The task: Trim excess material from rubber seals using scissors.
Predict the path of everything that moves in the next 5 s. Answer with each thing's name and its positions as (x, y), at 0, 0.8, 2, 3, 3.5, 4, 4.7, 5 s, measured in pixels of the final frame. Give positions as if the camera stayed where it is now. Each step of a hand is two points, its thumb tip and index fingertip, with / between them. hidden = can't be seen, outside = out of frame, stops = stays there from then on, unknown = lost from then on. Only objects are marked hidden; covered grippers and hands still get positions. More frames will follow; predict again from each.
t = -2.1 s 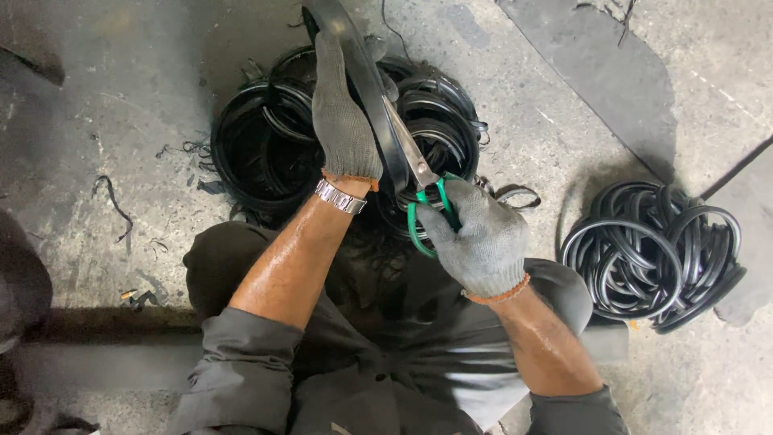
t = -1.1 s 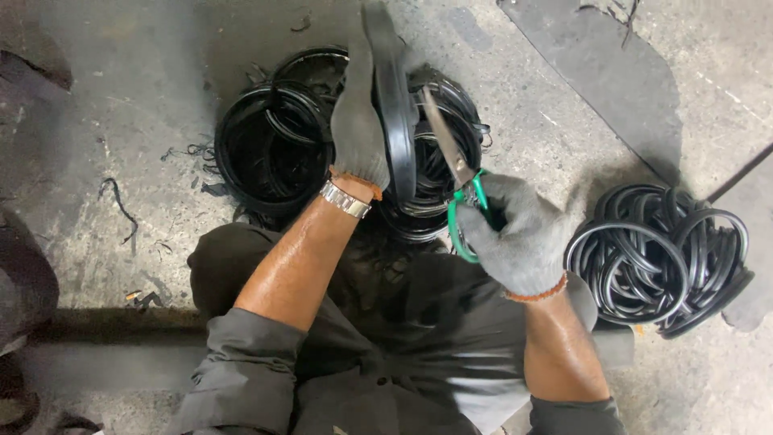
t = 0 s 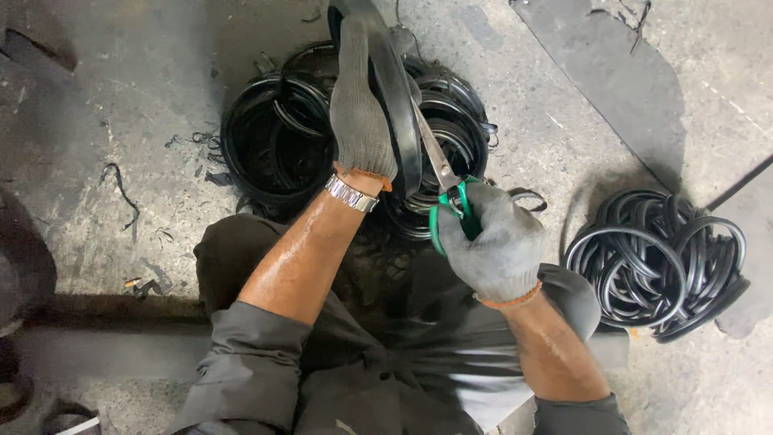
green-handled scissors: (447, 181) (431, 185) (442, 186) (494, 166) (514, 165) (461, 178) (433, 184) (450, 178)
black rubber seal ring: (384, 94) (363, 87) (374, 92) (439, 109) (448, 132) (390, 93) (373, 96) (393, 92)
left hand: (344, 38)/(402, 46) (320, 41)/(362, 52) (341, 45)/(379, 47) (455, 110)/(462, 112) (440, 104)/(458, 98) (365, 40)/(398, 58) (329, 31)/(375, 49) (366, 47)/(409, 63)
right hand: (442, 207)/(461, 190) (427, 219)/(453, 191) (439, 218)/(458, 194) (490, 193)/(511, 184) (509, 186)/(529, 179) (460, 209)/(477, 192) (425, 217)/(453, 192) (440, 206)/(466, 188)

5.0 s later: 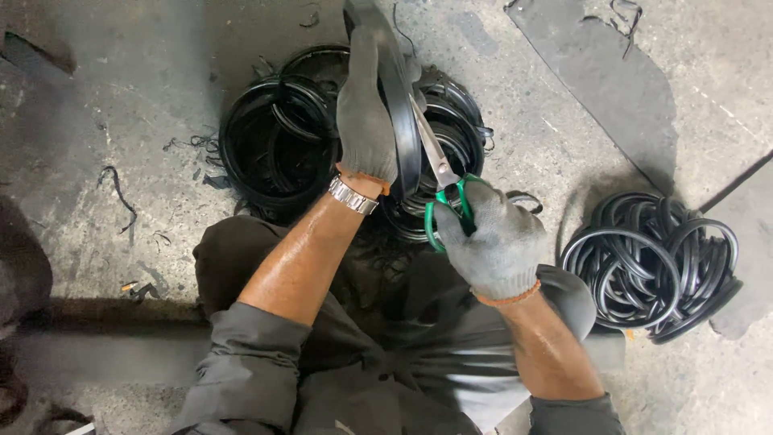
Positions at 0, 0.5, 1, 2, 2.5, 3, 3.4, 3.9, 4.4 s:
green-handled scissors: (446, 179) (458, 176) (569, 153) (607, 153) (540, 139) (750, 283) (653, 298) (577, 123) (539, 117)
black rubber seal ring: (389, 94) (398, 97) (436, 113) (456, 115) (494, 166) (676, 224) (674, 208) stops
black rubber seal ring with ragged edge: hidden hidden hidden hidden hidden (446, 160) (446, 160) (441, 135) (436, 133)
left hand: (362, 50)/(404, 66) (401, 66)/(411, 55) (384, 111)/(413, 118) (405, 77)/(393, 71) (492, 200)/(490, 171) (441, 141)/(432, 135) (389, 159)/(371, 163) (386, 151)/(366, 149) (396, 138)/(379, 137)
right hand: (437, 207)/(462, 189) (450, 207)/(473, 187) (537, 153)/(547, 166) (593, 159)/(595, 151) (509, 139)/(503, 141) (630, 275)/(635, 278) (623, 283)/(625, 289) (551, 134)/(551, 128) (516, 130)/(519, 129)

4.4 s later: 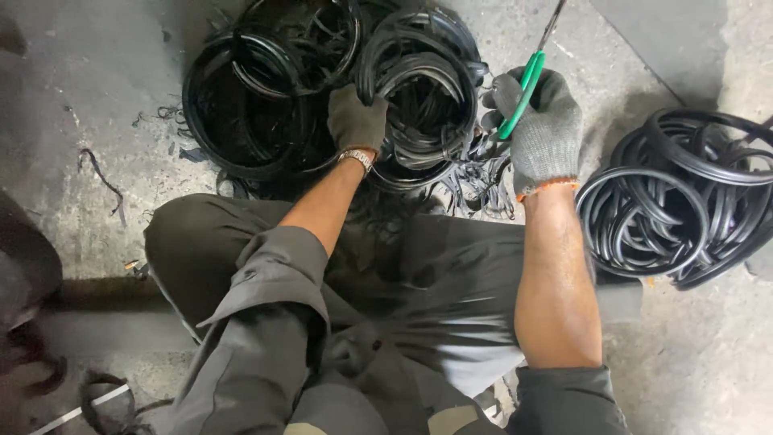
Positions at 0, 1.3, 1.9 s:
green-handled scissors: (537, 58) (574, 44) (575, 46)
black rubber seal ring with ragged edge: (418, 91) (421, 74) (420, 71)
left hand: (381, 97)/(361, 98) (506, 136)/(510, 79) (505, 173)/(535, 119)
right hand: (507, 80)/(512, 77) (572, 65)/(548, 37) (556, 78)/(521, 68)

